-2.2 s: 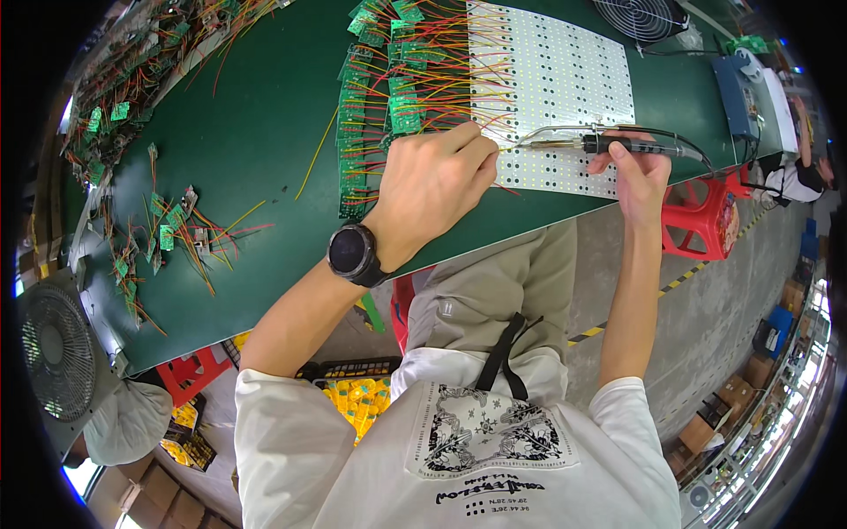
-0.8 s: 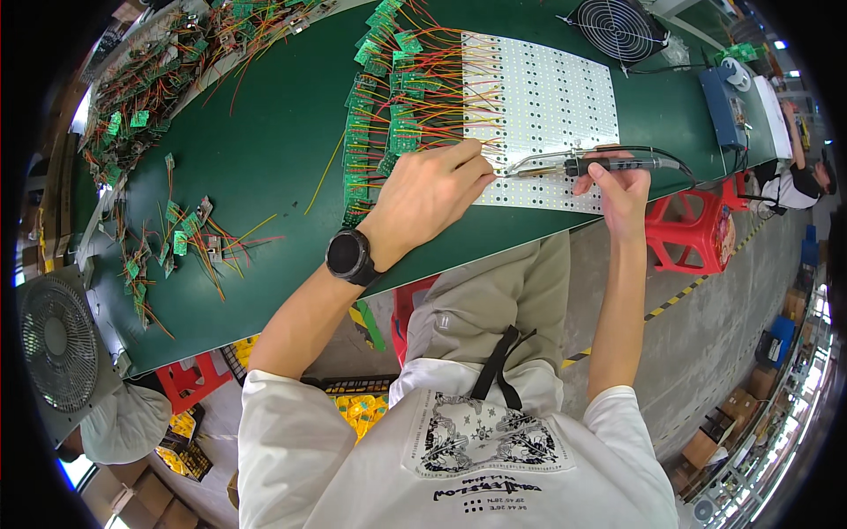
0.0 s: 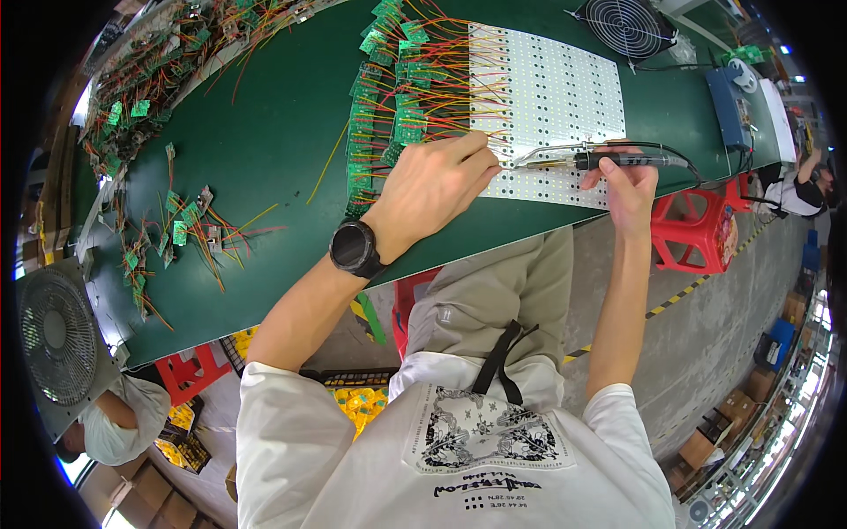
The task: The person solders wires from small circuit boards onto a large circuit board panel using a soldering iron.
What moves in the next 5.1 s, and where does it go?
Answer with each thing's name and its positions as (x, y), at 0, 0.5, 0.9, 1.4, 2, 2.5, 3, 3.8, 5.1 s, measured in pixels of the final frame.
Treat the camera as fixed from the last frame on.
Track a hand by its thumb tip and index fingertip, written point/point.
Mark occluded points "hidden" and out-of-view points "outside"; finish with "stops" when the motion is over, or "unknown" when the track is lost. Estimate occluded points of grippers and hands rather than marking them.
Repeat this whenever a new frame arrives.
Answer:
soldering iron: (592, 160) (587, 148) (589, 145) (583, 138) (582, 142) (584, 141) (590, 141) (590, 146) (586, 164)
small green wired circuit board: (392, 155) (400, 159) (409, 164) stops
small green wired circuit board: hidden hidden hidden hidden (236, 232) (304, 258) hidden hidden hidden
left hand: (494, 173)/(486, 166) (494, 176)/(493, 161) (238, 212)/(239, 185) (200, 176)/(186, 200) (219, 221)/(237, 209) (292, 247)/(299, 234) (469, 232)/(469, 220) (497, 191)/(502, 183) (479, 183)/(483, 176)
right hand: (601, 160)/(598, 148) (597, 149)/(595, 138) (598, 144)/(595, 135) (593, 137)/(589, 131) (594, 140)/(591, 134) (596, 141)/(593, 133) (603, 141)/(599, 133) (601, 146)/(596, 137) (595, 163)/(595, 152)

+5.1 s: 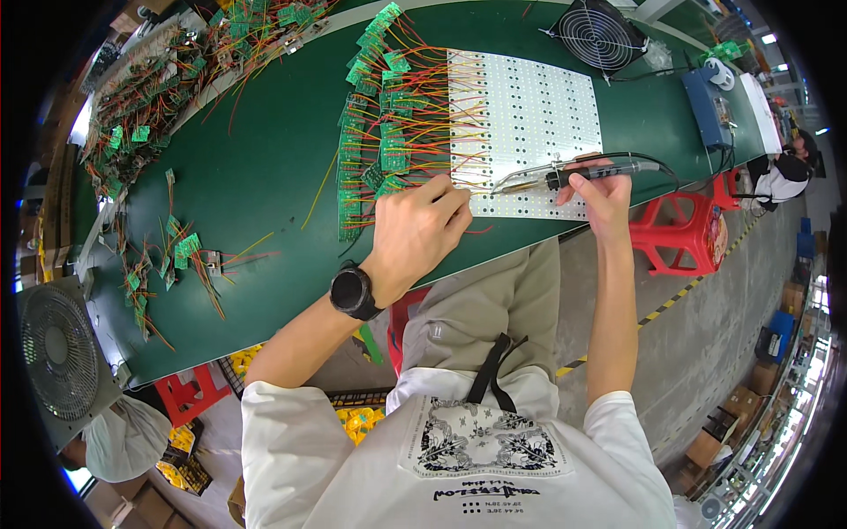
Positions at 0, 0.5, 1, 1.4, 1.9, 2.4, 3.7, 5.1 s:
left hand: (461, 204)/(465, 197) (460, 205)/(463, 198) (485, 223)/(478, 219) (491, 238)/(468, 231) (478, 229)/(468, 223) (464, 207)/(465, 203) (464, 213)/(464, 208) (220, 251)/(209, 270)

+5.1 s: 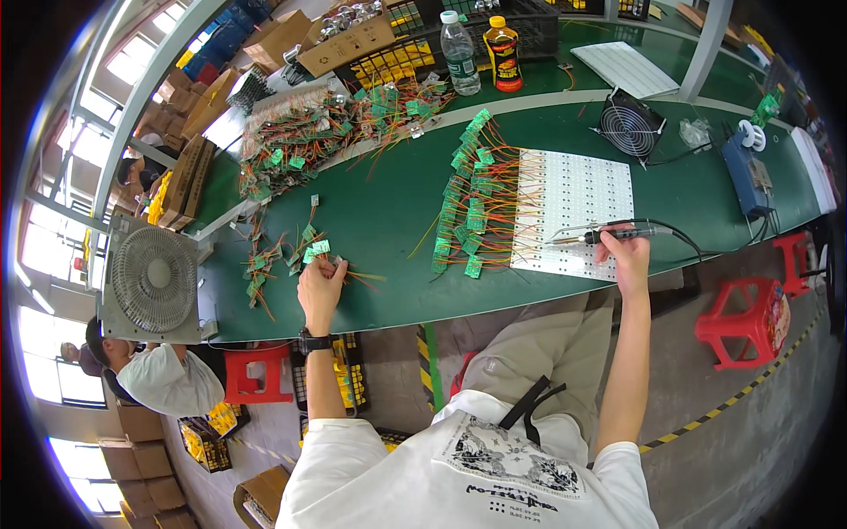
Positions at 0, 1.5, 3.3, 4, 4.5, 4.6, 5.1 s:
small green wired circuit board: (333, 266) (415, 285) (454, 301) (453, 307) (479, 258) (480, 248) hidden
left hand: (342, 263)/(330, 273) (407, 271)/(409, 274) (452, 288)/(461, 277) (449, 297)/(457, 287) (498, 246)/(503, 229) (503, 235)/(512, 214) (518, 280)/(519, 273)

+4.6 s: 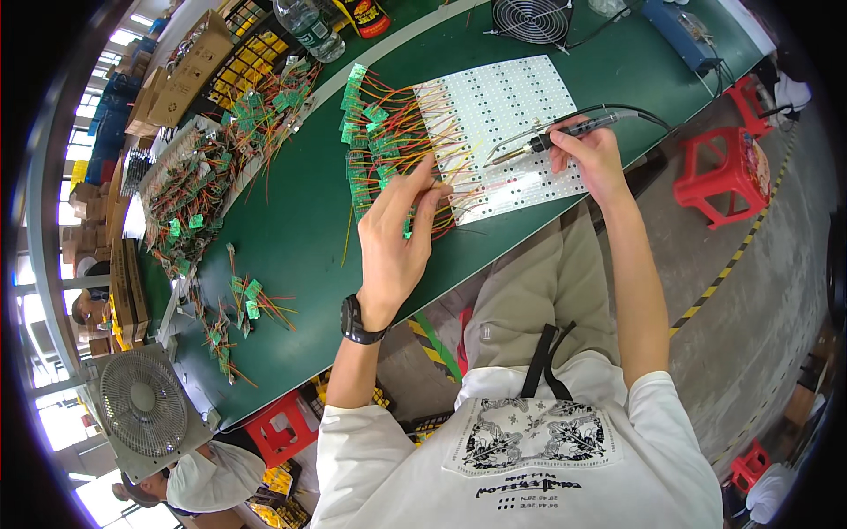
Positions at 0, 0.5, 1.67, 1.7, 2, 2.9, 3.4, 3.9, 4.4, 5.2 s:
soldering iron: (545, 142) (549, 143) (560, 176) stops
left hand: (431, 195)/(430, 166) (474, 235)/(472, 228) (464, 240)/(471, 219) (464, 240)/(471, 219) (465, 241)/(472, 217) (472, 234)/(469, 218) (485, 241)/(471, 239) (469, 231)/(466, 224) stops
right hand: (556, 136)/(551, 131) (559, 137)/(556, 133) (567, 174)/(566, 158) (567, 175)/(566, 159) (568, 177)/(567, 160) (575, 171)/(569, 151) (574, 170)/(569, 151) (569, 179)/(566, 161) unknown

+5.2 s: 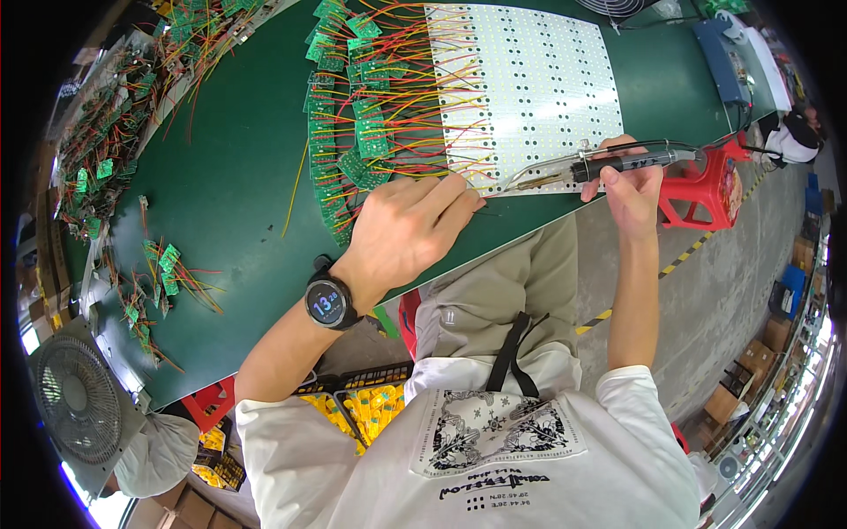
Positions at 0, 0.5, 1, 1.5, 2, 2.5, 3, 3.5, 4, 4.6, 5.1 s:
soldering iron: (589, 169) (596, 125) (582, 126) outside outside (563, 6) (561, 4) (562, 8) (568, 16) (574, 25) (580, 30)
large white circuit panel: (529, 97) (529, 97) (508, 102) (505, 115) stops
small green wired circuit board: (169, 258) (169, 258) (169, 258) (169, 258) (169, 258) (178, 271) (226, 298) (264, 236) hidden hidden hidden
left hand: (464, 211)/(468, 199) (523, 225)/(528, 187) (526, 234)/(536, 184) (533, 267)/(539, 221) (235, 320)/(225, 315) (187, 279)/(173, 250) (218, 273)/(214, 270) (222, 219)/(238, 200) outside (451, 31)/(453, 31) (442, 32)/(441, 34)
right hand: (602, 171)/(600, 148) (610, 126)/(600, 117) (598, 126)/(585, 119) outside outside (560, 1)/(552, 1) (562, 1)/outside (564, 5)/(554, 7) (562, 12)/(555, 12) (573, 21)/(568, 19) (577, 25)/(569, 22)

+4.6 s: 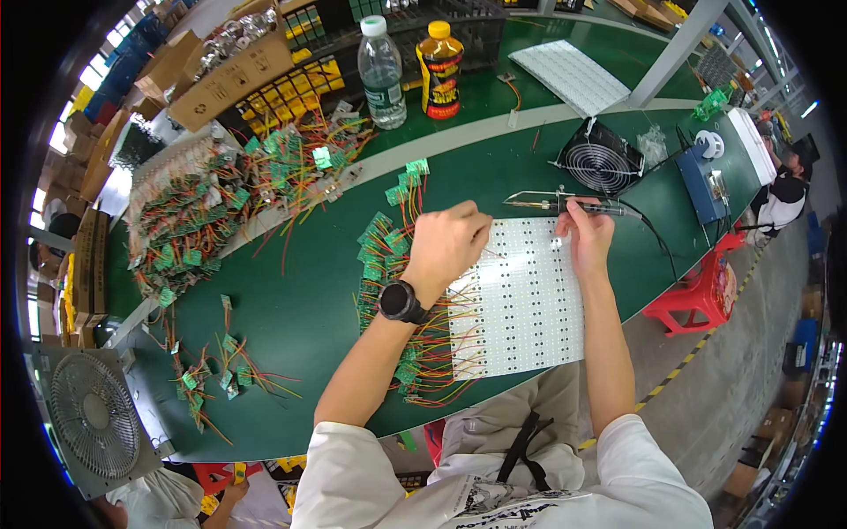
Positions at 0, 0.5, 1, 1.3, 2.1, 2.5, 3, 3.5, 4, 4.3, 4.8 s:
left hand: (485, 226)/(486, 224) (478, 223)/(477, 223) (478, 222)/(476, 223) (477, 222)/(476, 223) (477, 221)/(476, 222) (478, 222)/(477, 223) (479, 221)/(477, 221) (501, 221)/(484, 231) (489, 225)/(484, 222) (486, 225)/(481, 223) unknown

